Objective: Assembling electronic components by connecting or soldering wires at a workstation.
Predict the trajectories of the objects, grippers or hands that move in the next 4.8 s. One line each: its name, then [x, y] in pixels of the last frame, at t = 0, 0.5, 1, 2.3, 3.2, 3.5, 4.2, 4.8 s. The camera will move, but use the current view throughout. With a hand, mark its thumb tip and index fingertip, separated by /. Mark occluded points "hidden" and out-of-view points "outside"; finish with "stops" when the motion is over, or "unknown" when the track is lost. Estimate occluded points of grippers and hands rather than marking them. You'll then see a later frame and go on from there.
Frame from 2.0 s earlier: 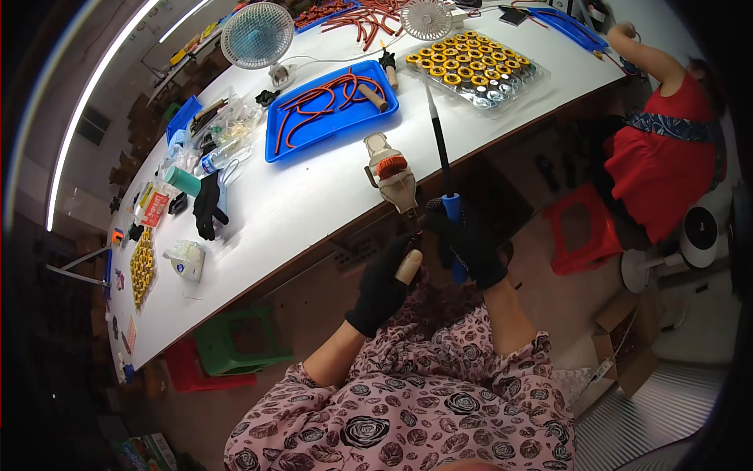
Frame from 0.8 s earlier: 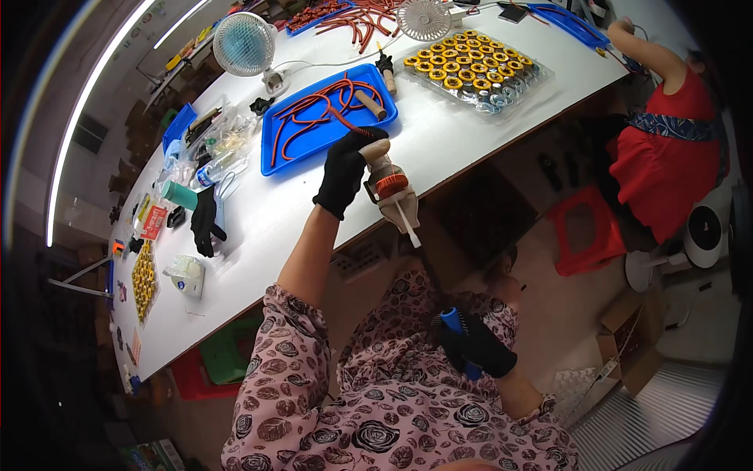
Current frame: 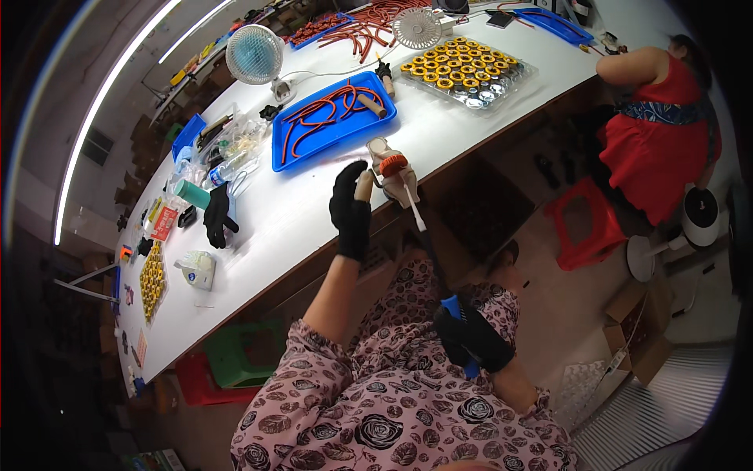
blue-handled hook tool: [441, 283] [452, 295] [449, 284] [462, 312] [494, 301] [433, 271] [420, 255] [427, 279]
orange coiled copper wire: [376, 153] [371, 154] [374, 141] [413, 243] [465, 165] [368, 74] [372, 110] [362, 127]
left hand: [371, 176]/[369, 165] [401, 197]/[392, 175] [373, 208]/[369, 195] [421, 259]/[416, 245] [399, 118]/[422, 99] [368, 90]/[370, 84] [373, 124]/[376, 117] [351, 133]/[353, 119]
right hand: [444, 329]/[444, 334] [453, 326]/[449, 321] [448, 328]/[460, 300] [466, 347]/[479, 319] [490, 341]/[490, 323] [437, 307]/[432, 300] [424, 298]/[413, 295] [430, 323]/[422, 319]

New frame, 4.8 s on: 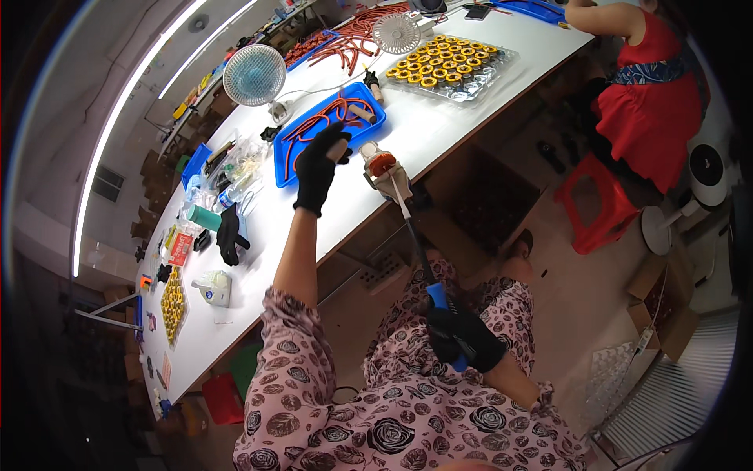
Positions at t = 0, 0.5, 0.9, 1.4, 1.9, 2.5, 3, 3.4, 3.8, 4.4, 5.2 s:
blue-handled hook tool: [428, 273] [523, 371] [488, 296] [411, 238] [394, 244] [416, 258] [416, 252] [442, 279] [554, 351] [507, 276] [498, 258]
orange coiled copper wire: [352, 137] [451, 274] [397, 85] [369, 119] [388, 116] [370, 116] [360, 143] [384, 148] [424, 234] [426, 231] [433, 227]
left hand: [342, 144]/[342, 130] [410, 218]/[423, 193] [367, 97]/[374, 90] [368, 135]/[369, 126] [368, 129]/[368, 120] [360, 119]/[367, 112] [352, 151]/[351, 144] [345, 175]/[342, 162] [398, 216]/[413, 197] [396, 226]/[400, 209] [398, 234]/[410, 220]
right hand: [436, 316]/[428, 313] [531, 404]/[521, 403] [491, 332]/[485, 327] [415, 281]/[408, 279] [400, 284]/[393, 281] [421, 297]/[411, 293] [421, 292]/[416, 292] [456, 322]/[448, 319] [548, 385]/[536, 382] [505, 316]/[505, 311] [498, 294]/[493, 288]

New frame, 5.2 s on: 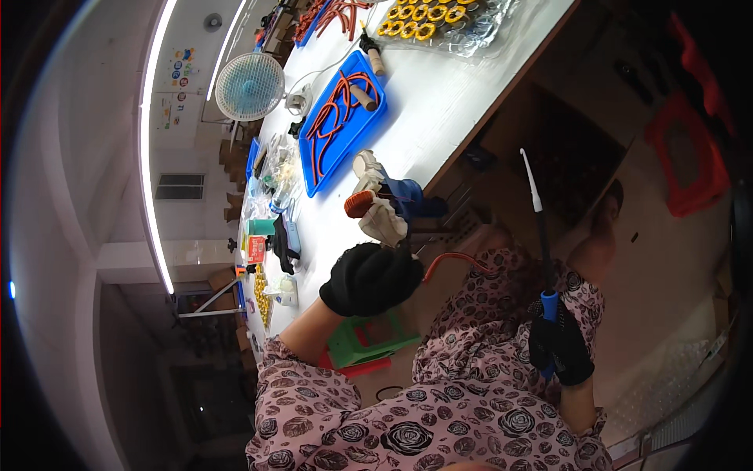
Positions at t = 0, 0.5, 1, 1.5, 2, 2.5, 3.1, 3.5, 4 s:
blue-handled hook tool: [547, 273] [554, 267] [551, 260] [542, 268] [440, 298] [414, 291] [417, 304] [439, 335] [516, 365]
orange coiled copper wire: [448, 256] [439, 256] [446, 263] [374, 129] [371, 132] [372, 130] [350, 171] [375, 185] [470, 209]
left hand: [405, 269]/[412, 257] [400, 279]/[411, 272] [400, 280]/[409, 275] [338, 133]/[331, 125] [360, 146]/[355, 142] [364, 140]/[359, 132] [358, 173]/[365, 160] [359, 183]/[368, 166] [388, 219]/[397, 201]
right hand: [537, 325]/[535, 312] [544, 318]/[541, 303] [541, 309]/[540, 297] [531, 320]/[531, 304] [440, 350]/[437, 337] [421, 338]/[417, 333] [435, 346]/[430, 348] [457, 382]/[452, 389] [511, 414]/[512, 397]

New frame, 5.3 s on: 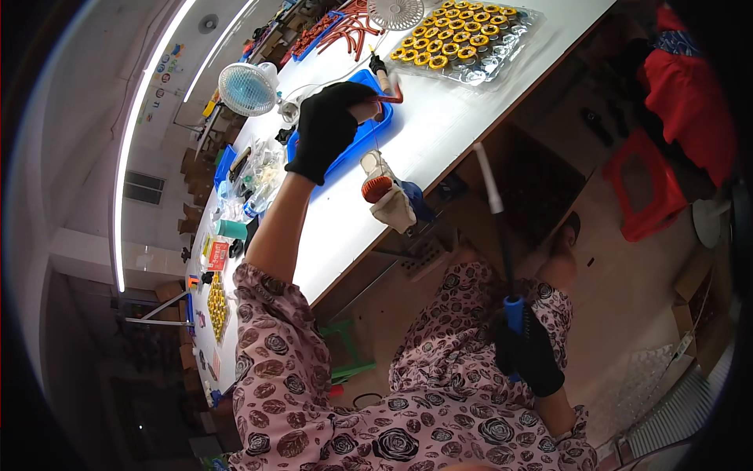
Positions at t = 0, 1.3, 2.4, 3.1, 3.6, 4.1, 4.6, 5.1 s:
blue-handled hook tool: [509, 280] [428, 279] [511, 304] [410, 274] [419, 284] [412, 296] [485, 345] [527, 382]
orange coiled copper wire: [394, 98] hidden [479, 162] [384, 123] [395, 169] [391, 186] [407, 265] [513, 254]
left hand: [371, 110]/[373, 98] [374, 163]/[373, 148] [397, 189]/[405, 172] [366, 146]/[368, 147] [373, 161]/[377, 151] [382, 163]/[386, 158] [385, 172]/[389, 164] [370, 192]/[370, 171]
right hand: [498, 328]/[498, 318] [438, 323]/[449, 333] [512, 365]/[507, 345] [416, 323]/[416, 327] [421, 334]/[423, 338] [414, 348]/[417, 352] [497, 397]/[487, 399] [524, 436]/[525, 422]

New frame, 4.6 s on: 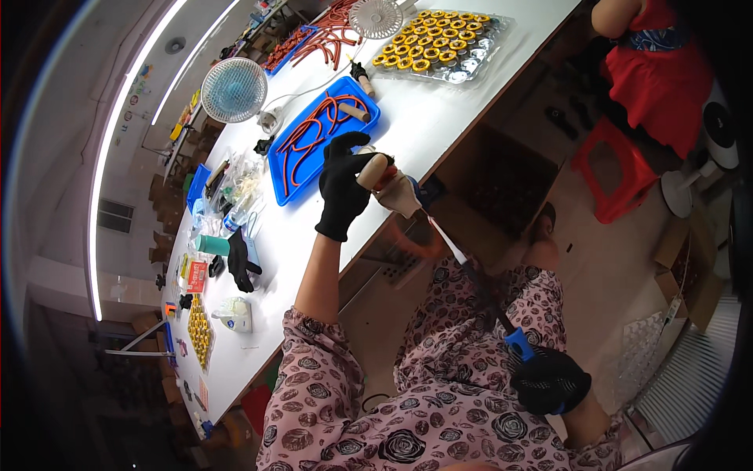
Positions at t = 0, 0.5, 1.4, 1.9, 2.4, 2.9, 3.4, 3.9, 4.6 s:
blue-handled hook tool: [502, 317] [542, 352] [405, 136] [404, 123] [402, 118] [451, 167] [455, 182] [476, 171] [489, 152]
orange coiled copper wire: [418, 248] [508, 235] [429, 248] [429, 248] [429, 248] [429, 248] [438, 254] [452, 230] [466, 214]
left hand: [384, 165]/[387, 157] [373, 181]/[374, 160] [380, 163]/[378, 170] [390, 163]/[387, 163] [392, 159]/[389, 158] [346, 179]/[348, 166] [441, 279]/[446, 266] [486, 310]/[488, 303] [481, 307]/[485, 299]
right hand: [524, 365]/[515, 369] [553, 403]/[549, 391] [410, 179]/[410, 184] [402, 177]/[401, 181] [409, 174]/[409, 166] [439, 215]/[444, 211] [436, 240]/[444, 230] [464, 207]/[460, 203] [472, 190]/[467, 183]

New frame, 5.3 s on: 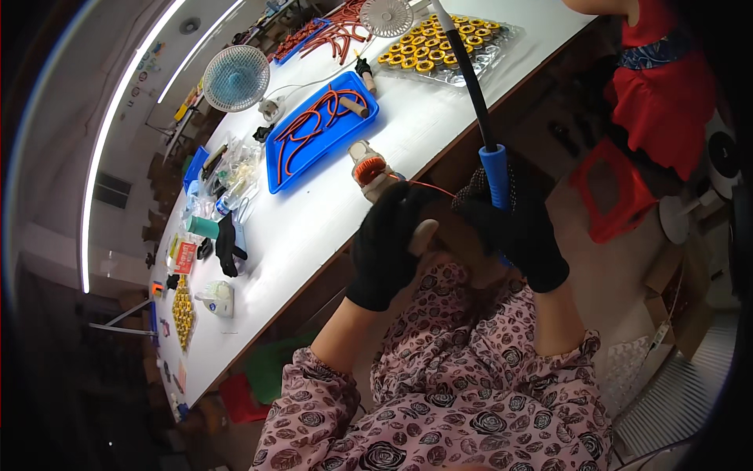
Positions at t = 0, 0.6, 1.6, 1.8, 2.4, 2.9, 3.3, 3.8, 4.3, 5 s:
blue-handled hook tool: [487, 135] [532, 147] [414, 261] [418, 264] [417, 283] [515, 343] [509, 231] [414, 244] [436, 272] [490, 247]
orange coiled copper wire: [445, 192] [426, 85] [346, 132] [341, 139] [352, 161] [471, 200] [368, 68] [363, 131] [344, 150] [358, 226]
left hand: [429, 219]/[420, 194] [398, 99]/[397, 85] [345, 148]/[347, 151] [343, 152]/[347, 153] [356, 186]/[356, 173] [390, 209]/[402, 190] [358, 103]/[356, 90] [354, 145]/[358, 144] [348, 172]/[342, 157] [364, 118]/[365, 99]
right hand: [467, 208]/[478, 183] [507, 197]/[513, 175] [417, 307]/[409, 307] [430, 310]/[419, 313] [426, 335]/[432, 343] [533, 393]/[519, 388] [484, 302]/[490, 285] [421, 298]/[420, 297] [444, 325]/[450, 332] [481, 312]/[499, 291]

